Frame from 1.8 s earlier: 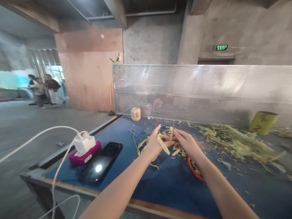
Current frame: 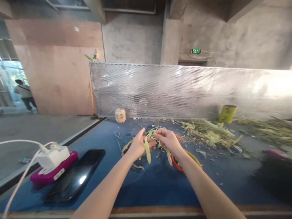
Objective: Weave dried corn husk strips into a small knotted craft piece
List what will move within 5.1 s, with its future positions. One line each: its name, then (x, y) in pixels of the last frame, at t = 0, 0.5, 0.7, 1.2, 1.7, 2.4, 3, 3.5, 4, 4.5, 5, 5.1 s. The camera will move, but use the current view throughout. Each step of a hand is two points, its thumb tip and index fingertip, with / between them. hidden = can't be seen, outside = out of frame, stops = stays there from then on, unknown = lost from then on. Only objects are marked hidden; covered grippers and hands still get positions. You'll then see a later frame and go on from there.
knotted corn husk strip piece: (153, 136) (150, 133) (150, 134) (152, 137) (150, 136) (152, 133) (147, 134) (151, 133) (152, 133) (150, 134) stops
left hand: (158, 142)/(143, 126) (156, 137)/(139, 121) (155, 137)/(138, 120) (157, 139)/(141, 122) (157, 140)/(143, 123) (154, 137)/(147, 129) (149, 133)/(143, 128) (154, 136)/(141, 123) (153, 136)/(143, 124) (151, 135)/(145, 128) (149, 134)/(147, 128) (149, 135)/(148, 129)
right hand: (153, 133)/(156, 136) (154, 133)/(153, 130) (155, 132)/(152, 130) (155, 131)/(150, 137) (153, 134)/(151, 132) (157, 130)/(156, 127) (154, 141)/(149, 140) (155, 134)/(152, 135) (153, 133)/(155, 134) (156, 136)/(157, 128) (158, 135)/(151, 129) (157, 137)/(150, 130)

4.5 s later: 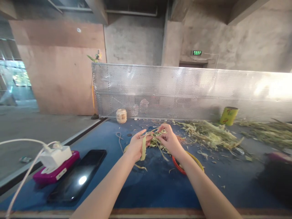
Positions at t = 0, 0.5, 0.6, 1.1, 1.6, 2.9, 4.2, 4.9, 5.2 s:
knotted corn husk strip piece: (152, 134) (151, 134) (150, 134) (153, 134) (154, 134) (154, 136) (153, 137) (154, 140) (155, 139)
left hand: (153, 136)/(147, 129) (151, 135)/(149, 129) (151, 135)/(150, 130) (153, 137)/(147, 127) (157, 137)/(148, 124) (156, 139)/(149, 126) (162, 147)/(146, 128) (159, 144)/(157, 145) (157, 143)/(152, 142)
right hand: (158, 137)/(160, 129) (160, 136)/(153, 129) (160, 138)/(152, 131) (155, 135)/(158, 131) (156, 133)/(163, 134) (155, 137)/(159, 144) (159, 134)/(164, 130) (156, 137)/(158, 142) (158, 134)/(161, 135)

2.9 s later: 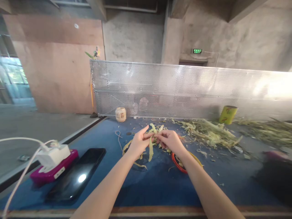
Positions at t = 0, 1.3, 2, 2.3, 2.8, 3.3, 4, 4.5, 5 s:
knotted corn husk strip piece: (153, 135) (153, 135) (154, 139) (155, 138) (154, 140) (153, 140) (154, 141) (157, 142) (153, 139)
left hand: (156, 137)/(148, 125) (161, 145)/(145, 126) (158, 143)/(156, 144) (156, 141)/(152, 141) (158, 148)/(158, 144) (158, 147)/(159, 139) (158, 144)/(160, 142) (160, 146)/(162, 146) (160, 142)/(158, 144)
right hand: (155, 135)/(158, 143) (159, 133)/(163, 129) (156, 135)/(157, 140) (158, 132)/(160, 133) (155, 140)/(154, 141) (155, 139)/(152, 142) (157, 136)/(156, 136) stops

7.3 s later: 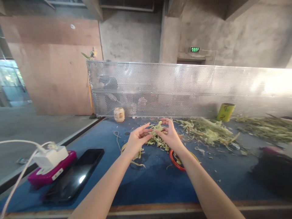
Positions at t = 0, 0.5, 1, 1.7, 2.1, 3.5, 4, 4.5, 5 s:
knotted corn husk strip piece: (156, 130) (156, 129) (158, 129) (165, 125) (160, 129) (149, 133) stops
left hand: (153, 135)/(150, 123) (153, 133)/(148, 122) (153, 134)/(145, 120) (155, 136)/(147, 120) (152, 135)/(144, 118) (147, 129)/(148, 127) (151, 132)/(142, 126) (157, 137)/(146, 126) (154, 134)/(147, 126)
right hand: (156, 130)/(161, 122) (153, 133)/(154, 128) (151, 137)/(148, 130) (168, 122)/(170, 125) (163, 125)/(163, 127) (153, 132)/(154, 132) (154, 134)/(154, 135) (154, 135)/(153, 132) (155, 132)/(153, 131)

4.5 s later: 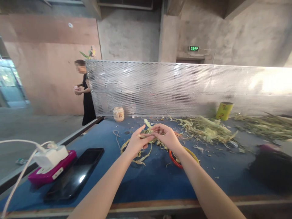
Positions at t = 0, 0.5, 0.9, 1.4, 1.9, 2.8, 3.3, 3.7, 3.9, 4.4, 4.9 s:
left hand: (156, 135)/(145, 125) (153, 133)/(146, 125) (152, 133)/(142, 120) (150, 132)/(140, 121) (150, 130)/(149, 125) (156, 135)/(146, 125) (155, 134)/(155, 132) (151, 131)/(149, 128) (152, 131)/(151, 133) (155, 139)/(141, 120) (152, 138)/(138, 120)
right hand: (154, 133)/(152, 131) (154, 130)/(152, 129) (152, 134)/(150, 139) (153, 134)/(155, 137) (155, 129)/(155, 132) (154, 133)/(153, 136) (155, 130)/(156, 131) (151, 133)/(151, 131) (150, 136)/(150, 131) (153, 137)/(152, 135) (151, 137)/(153, 141)

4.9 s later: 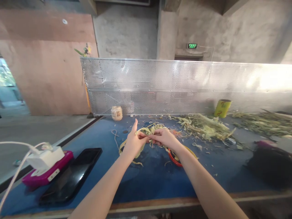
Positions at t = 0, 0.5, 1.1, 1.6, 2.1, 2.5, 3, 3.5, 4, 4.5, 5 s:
left hand: (150, 137)/(136, 119) (154, 142)/(139, 124) (145, 128)/(135, 118) (150, 130)/(138, 121) (149, 129)/(137, 118) (146, 127)/(134, 119) (151, 132)/(138, 120) (152, 132)/(140, 119) (151, 131)/(135, 121) (149, 131)/(136, 124) (148, 130)/(134, 122)
right hand: (149, 136)/(152, 140) (151, 132)/(153, 136) (150, 134)/(154, 138) (150, 131)/(149, 132) (148, 133)/(151, 137) (149, 131)/(151, 135) (150, 129)/(149, 130) (151, 128)/(152, 131) (152, 131)/(151, 126) (154, 131)/(150, 128) (152, 133)/(149, 131)

